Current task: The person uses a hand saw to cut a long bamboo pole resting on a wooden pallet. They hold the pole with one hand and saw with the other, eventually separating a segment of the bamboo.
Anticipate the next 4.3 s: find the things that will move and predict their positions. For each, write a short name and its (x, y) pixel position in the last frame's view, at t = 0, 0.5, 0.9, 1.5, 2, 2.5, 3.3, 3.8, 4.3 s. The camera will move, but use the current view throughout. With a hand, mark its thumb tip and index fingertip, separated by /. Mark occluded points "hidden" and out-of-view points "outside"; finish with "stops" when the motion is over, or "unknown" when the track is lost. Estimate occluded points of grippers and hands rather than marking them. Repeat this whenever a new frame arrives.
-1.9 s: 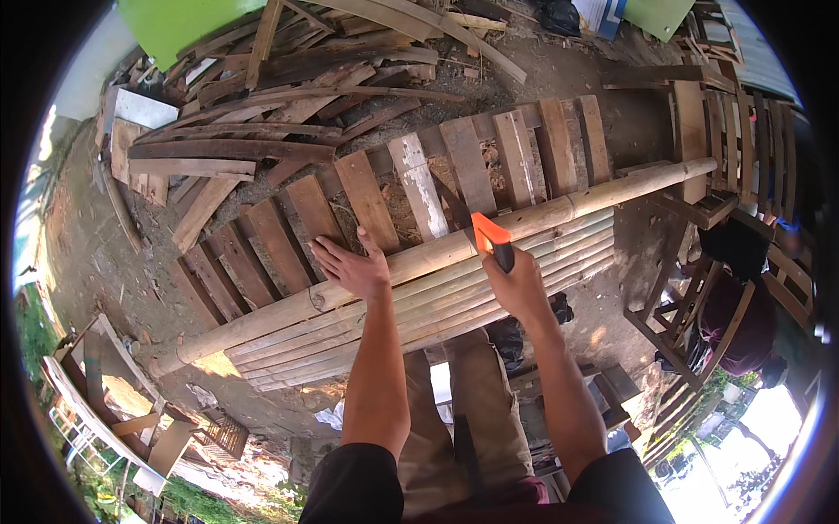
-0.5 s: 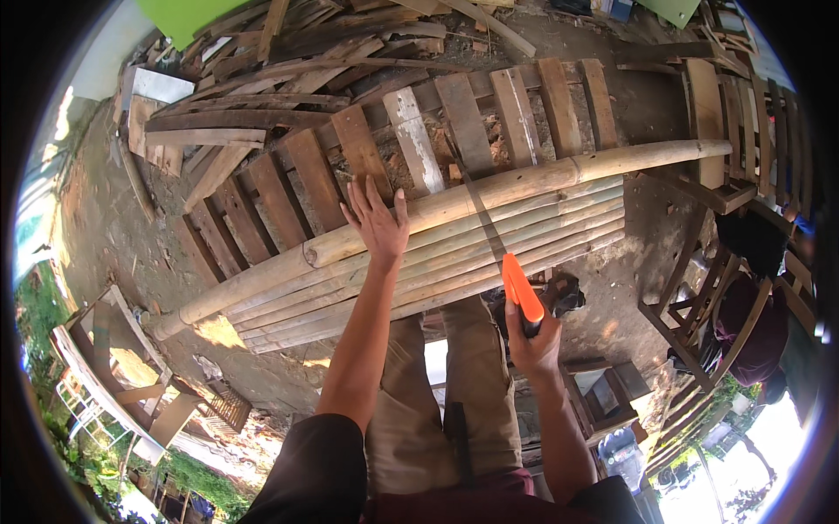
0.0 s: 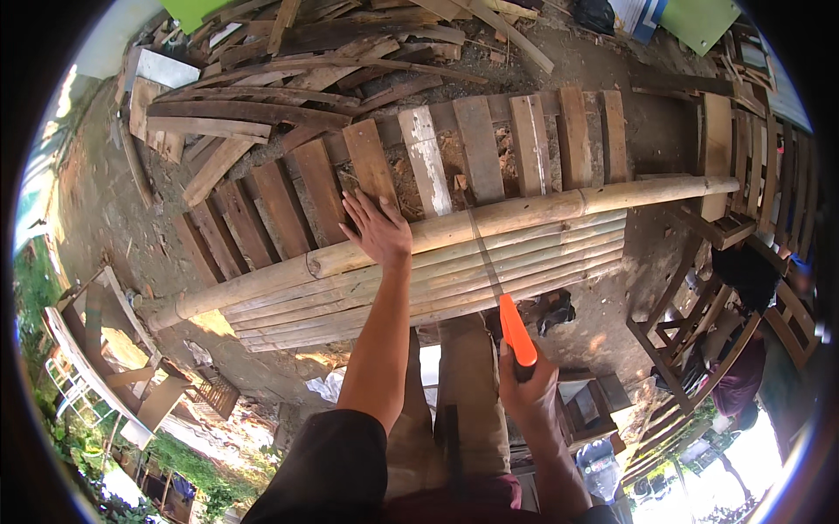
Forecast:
hand saw with orange handle: (506, 304) (485, 258) (483, 238) (485, 241) (519, 292) (557, 339) (509, 359) (512, 370) (516, 353)
left hand: (383, 192)/(353, 185) (385, 200)/(357, 192) (384, 196)/(357, 191) (384, 195)/(355, 190) (428, 250)/(408, 215) (406, 255)/(385, 218) (412, 254)/(401, 220) (428, 251)/(422, 220) (441, 236)/(432, 222)
right hand: (503, 335)/(510, 337) (478, 287)/(481, 295) (476, 269)/(482, 275) (480, 269)/(485, 274) (517, 332)/(519, 336) (539, 364)/(538, 371) (503, 397)/(506, 396) (506, 410)/(509, 412) (511, 398)/(513, 408)

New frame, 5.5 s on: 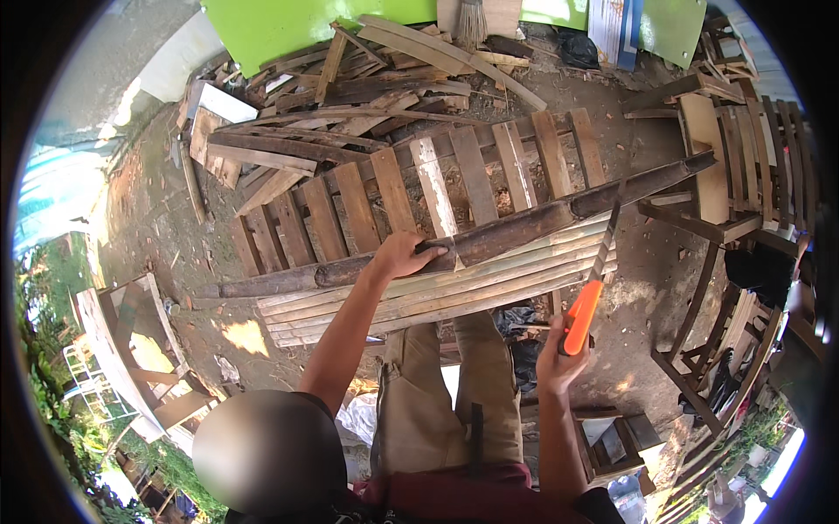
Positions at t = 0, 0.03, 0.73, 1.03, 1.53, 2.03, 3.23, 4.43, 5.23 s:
hand saw with orange handle: (594, 283) (585, 282) (482, 240) (484, 279) (402, 279) (327, 418) (617, 278) (590, 293) (562, 251)
long split bamboo pole: (439, 254) (438, 254) (313, 288) (274, 284) (256, 317) (302, 329) (418, 238) (427, 225) (401, 233)
left hand: (443, 253)/(423, 252) (441, 256)/(421, 255) (376, 319)/(366, 297) (254, 347)/(244, 330) (242, 404)/(213, 399) (342, 420)/(309, 411) (383, 283)/(365, 240) (433, 251)/(418, 223) (369, 266)/(358, 237)
right hand: (558, 319)/(559, 318) (549, 312)/(555, 305) (487, 310)/(494, 279) (484, 313)/(490, 291) (412, 309)/(419, 293) (325, 432)/(338, 416) (601, 303)/(599, 297) (571, 321)/(571, 317) (555, 293)/(557, 284)

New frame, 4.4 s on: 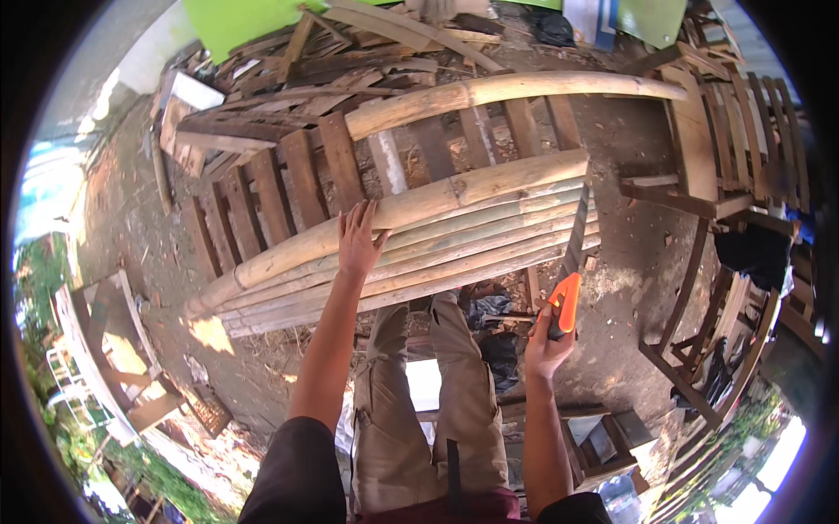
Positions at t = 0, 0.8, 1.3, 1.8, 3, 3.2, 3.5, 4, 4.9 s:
hand saw with orange handle: (572, 272) (535, 221) (517, 226) (556, 187) (297, 289) (343, 264) (463, 253) (568, 286) (515, 272)
long split bamboo pole: (391, 212) (351, 223) (350, 221) (305, 254) (220, 335) stops
shorter bamboo segment: (514, 86) (514, 86) (514, 86) (514, 86) (514, 86) (514, 86) (514, 86) (528, 85) (414, 205)
left hand: (389, 232)/(372, 200) (320, 251)/(308, 217) (327, 246)/(309, 214) (276, 294)/(249, 266) (224, 343)/(211, 342) (272, 303)/(260, 294) (368, 244)/(357, 225) (414, 134)/(405, 91) (297, 274)/(277, 234)
right hand: (551, 307)/(550, 302) (528, 271)/(531, 262) (514, 274)/(514, 267) (526, 275)/(551, 241) (323, 332)/(324, 319) (360, 316)/(364, 303) (448, 307)/(459, 301) (540, 317)/(548, 322) (491, 316)/(502, 317)

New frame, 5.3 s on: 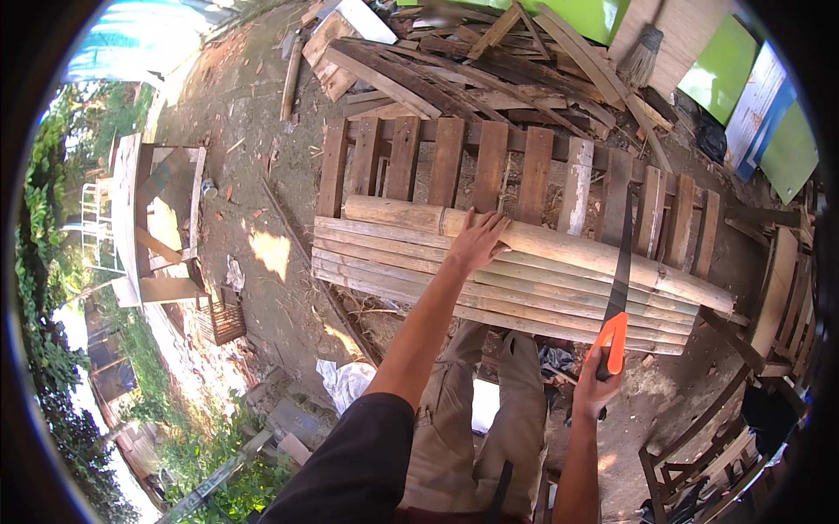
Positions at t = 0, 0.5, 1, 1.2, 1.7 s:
hand saw with orange handle: (617, 308) (609, 303) stops
shorter bamboo segment: (537, 241) (510, 237) (503, 234) stops
left hand: (505, 248)/(504, 216) (458, 239)/(460, 210) (458, 239)/(459, 210) stops
right hand: (595, 351)/(600, 349) (590, 348)/(590, 348) (583, 346)/(583, 345) stops

